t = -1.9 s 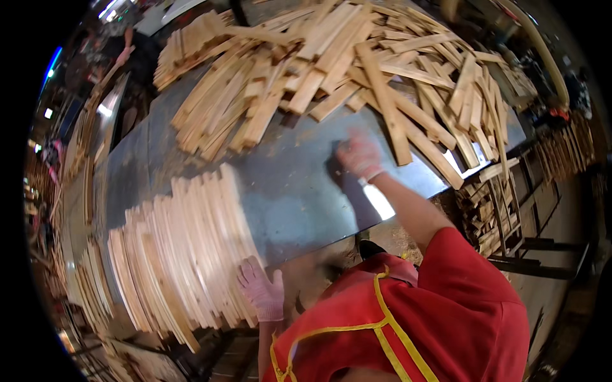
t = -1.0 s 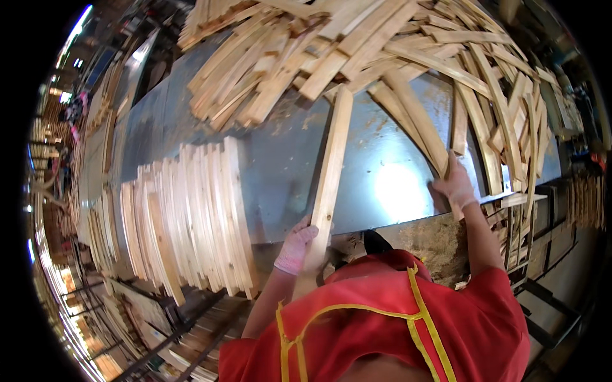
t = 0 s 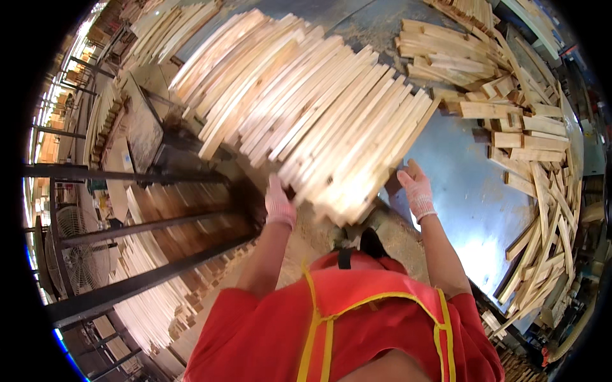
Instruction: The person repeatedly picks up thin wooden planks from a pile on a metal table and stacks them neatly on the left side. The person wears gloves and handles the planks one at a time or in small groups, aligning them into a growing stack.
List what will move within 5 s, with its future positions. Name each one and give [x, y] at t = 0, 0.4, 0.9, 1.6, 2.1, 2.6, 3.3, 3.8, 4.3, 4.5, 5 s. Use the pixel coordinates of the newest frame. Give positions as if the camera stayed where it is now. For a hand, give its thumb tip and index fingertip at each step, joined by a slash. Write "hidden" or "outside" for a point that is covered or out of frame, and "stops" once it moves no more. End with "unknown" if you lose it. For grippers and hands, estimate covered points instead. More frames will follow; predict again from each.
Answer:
bundle of pale planks: [363, 153] [383, 146] [405, 120] [361, 145] [358, 143] [361, 154] [363, 155] [345, 139] stops
long wooden plank: hidden hidden hidden [508, 178] [491, 163] [466, 175] [396, 169] hidden hidden hidden hidden
tan wooden planks: hidden hidden hidden hidden hidden hidden hidden [359, 153] [427, 165] [407, 163] [413, 168]
left hand: [273, 175]/[282, 179] [343, 151]/[320, 146] [385, 116]/[357, 101] [302, 128]/[319, 114] [373, 223]/[383, 196] [286, 217]/[280, 211] [318, 195]/[325, 196] [309, 192]/[319, 191] [285, 194]/[287, 200] [288, 196]/[290, 202] [267, 161]/[291, 166]
right hand: [399, 172]/[409, 161] [422, 152]/[425, 146] [442, 133]/[448, 122] [379, 183]/[398, 166] [462, 161]/[474, 140] [460, 145]/[456, 143] [402, 180]/[406, 176] [367, 123]/[368, 124] [406, 181]/[419, 167] [380, 169]/[400, 164] [396, 174]/[406, 165]

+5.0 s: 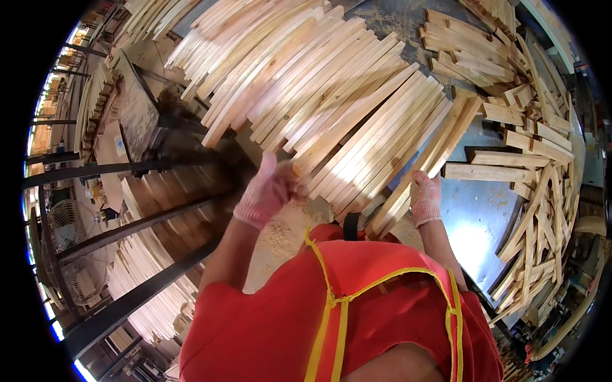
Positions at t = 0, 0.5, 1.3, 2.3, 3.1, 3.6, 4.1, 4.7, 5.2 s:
bundle of pale planks: [378, 143] [403, 135] [442, 146] [405, 152] [405, 152] hidden hidden hidden hidden
tan wooden planks: [428, 164] [355, 110] hidden hidden hidden hidden hidden hidden hidden
pale wooden plank: [491, 174] [491, 174] [491, 174] [468, 196] [431, 137] hidden hidden hidden hidden
knotty wooden plank: hidden hidden [520, 231] [460, 203] [439, 214] [408, 156] hidden hidden hidden
light wooden plank: hidden hidden hidden hidden hidden hidden [519, 274] [485, 188] [411, 146]
left hand: [284, 159]/[308, 162] [328, 157]/[317, 122] [437, 150]/[443, 122] [395, 233]/[396, 225] [352, 180]/[347, 150] [353, 189]/[352, 154] [372, 164]/[383, 140] [455, 228]/[458, 201] [399, 185]/[408, 153]
right hand: [412, 169]/[421, 160] [335, 142]/[336, 143] [512, 221]/[527, 221] [444, 224]/[443, 209] [442, 198]/[470, 187] [406, 159]/[413, 152] [518, 257]/[520, 265] [468, 232]/[477, 216] [498, 270]/[510, 271]

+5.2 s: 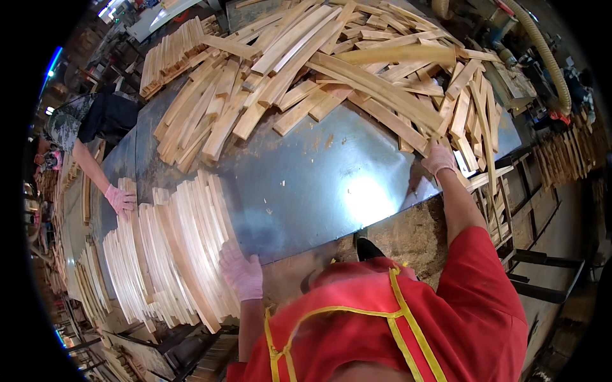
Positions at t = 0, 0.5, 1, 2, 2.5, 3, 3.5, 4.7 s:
tan wooden plank: [406, 134] [345, 172] [294, 208] [244, 244] [244, 244] hidden hidden hidden
brown wooden plank: hidden [359, 118] [359, 118] [359, 118] [304, 202] [262, 219] [258, 230] hidden
tan wooden plank: hidden [357, 87] [340, 172] [318, 192] [315, 195] [269, 220] [281, 218] hidden
pale wooden plank: hidden [369, 73] [346, 140] hidden hidden hidden hidden hidden
left hand: [253, 256]/[228, 239] [358, 224]/[340, 195] [291, 250]/[279, 234] [301, 236]/[274, 223] [323, 233]/[312, 223] [289, 263]/[274, 257] [282, 300]/[262, 302] [206, 283]/[180, 282]
right hand: [424, 161]/[435, 143] [374, 110]/[386, 87] [349, 182]/[352, 155] [342, 128]/[348, 120] [310, 187]/[313, 186] [262, 217]/[271, 205] [266, 217]/[270, 189] [253, 210]/[259, 206]

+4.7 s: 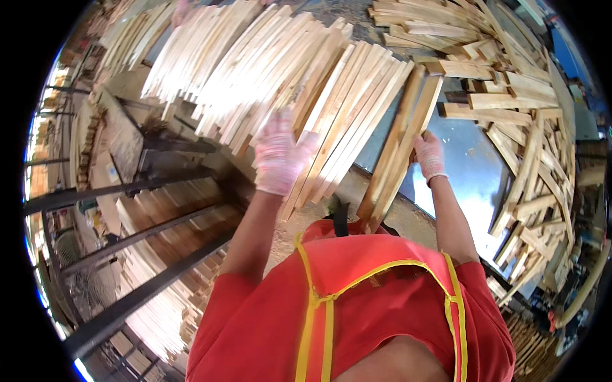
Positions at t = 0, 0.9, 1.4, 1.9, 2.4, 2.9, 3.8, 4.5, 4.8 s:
pair of brown planks: [402, 148] [379, 130] hidden hidden hidden hidden hidden hidden hidden
thin wooden plank: hidden [399, 124] [378, 107] [275, 93] [281, 147] [233, 103] [279, 64] [248, 85] [234, 94]
tan wooden plank: hidden [508, 160] [510, 166] [366, 148] [364, 142] [364, 142] hidden hidden hidden
small bundle of planks: hidden hidden hidden [342, 127] [342, 127] [342, 127] [340, 123] [344, 110] [339, 88]
left hand: [314, 137]/[282, 108] [370, 183]/[358, 145] [349, 188]/[334, 152] [298, 145]/[271, 128] [284, 139]/[281, 115] [231, 104]/[221, 88] [241, 82]/[255, 99] [243, 126]/[230, 96] [335, 144]/[316, 104]
right hand: [412, 134]/[412, 136] [489, 170]/[511, 163] [503, 178]/[506, 167] [365, 157]/[375, 140] [374, 183]/[362, 147] [395, 154]/[403, 135] [380, 145]/[384, 128] [361, 141]/[366, 131] [351, 138]/[353, 141]

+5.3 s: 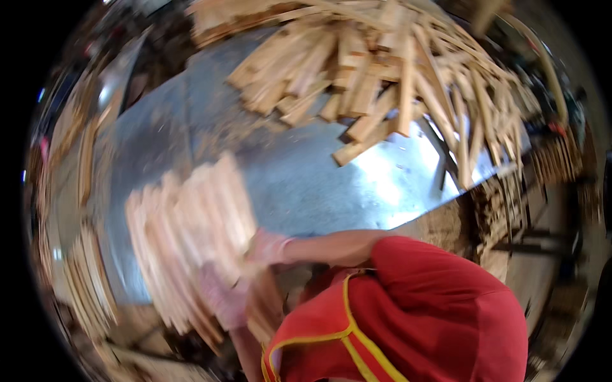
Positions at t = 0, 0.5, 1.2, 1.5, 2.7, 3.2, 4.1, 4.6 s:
small bundle of planks: [234, 234] [222, 243] [222, 258] [222, 258] hidden hidden hidden hidden
pale wooden plank: hidden [467, 141] [385, 155] [264, 230] [248, 246] hidden hidden hidden
pair of wooden planks: hidden hidden hidden hidden [329, 205] [278, 246] [264, 249] hidden
tan wooden plank: hidden hidden hidden hidden [413, 109] [313, 209] [396, 203] [349, 205]
light wooden plank: hidden hidden hidden hidden [344, 136] [344, 136] [334, 140] [325, 212]
left hand: [243, 276]/[211, 261] [247, 273]/[214, 261] [393, 214]/[360, 189] [283, 248]/[255, 239] [322, 275]/[295, 249] [312, 302]/[298, 285] [331, 176]/[312, 154] [341, 278]/[333, 265]
right hand: [251, 255]/[264, 247] [423, 145]/[432, 139] [376, 249]/[385, 208] [358, 251]/[357, 218] [406, 122]/[405, 118] [328, 258]/[325, 246] [397, 165]/[416, 142] [345, 169]/[345, 150]

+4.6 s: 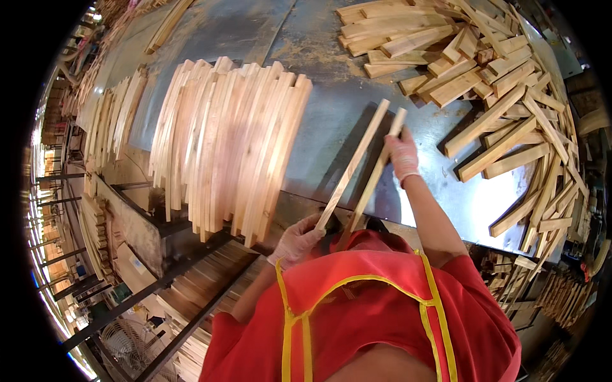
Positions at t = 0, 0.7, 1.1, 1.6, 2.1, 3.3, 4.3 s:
tan wooden plank: [376, 174] [315, 143] [302, 152] hidden hidden hidden hidden
light wooden plank: [352, 167] [290, 138] [283, 147] hidden hidden hidden hidden
golden wooden plank: hidden [496, 154] [486, 161] [441, 162] [300, 158] hidden hidden
pale wooden plank: hidden hidden hidden hidden [487, 131] [388, 166] [357, 165]
tan wooden plank: hidden hidden hidden hidden hidden [395, 181] [363, 171]
left hand: [323, 229]/[326, 215] [319, 208]/[305, 170] [299, 196]/[291, 162] [277, 189]/[263, 171] [286, 210]/[274, 191] [344, 225]/[337, 205] [409, 222]/[423, 193]
right hand: [392, 139]/[402, 125] [386, 142]/[391, 129] [494, 138]/[506, 152] [444, 156]/[444, 150] [322, 158]/[328, 136] [372, 206]/[380, 192] [474, 187]/[477, 177]

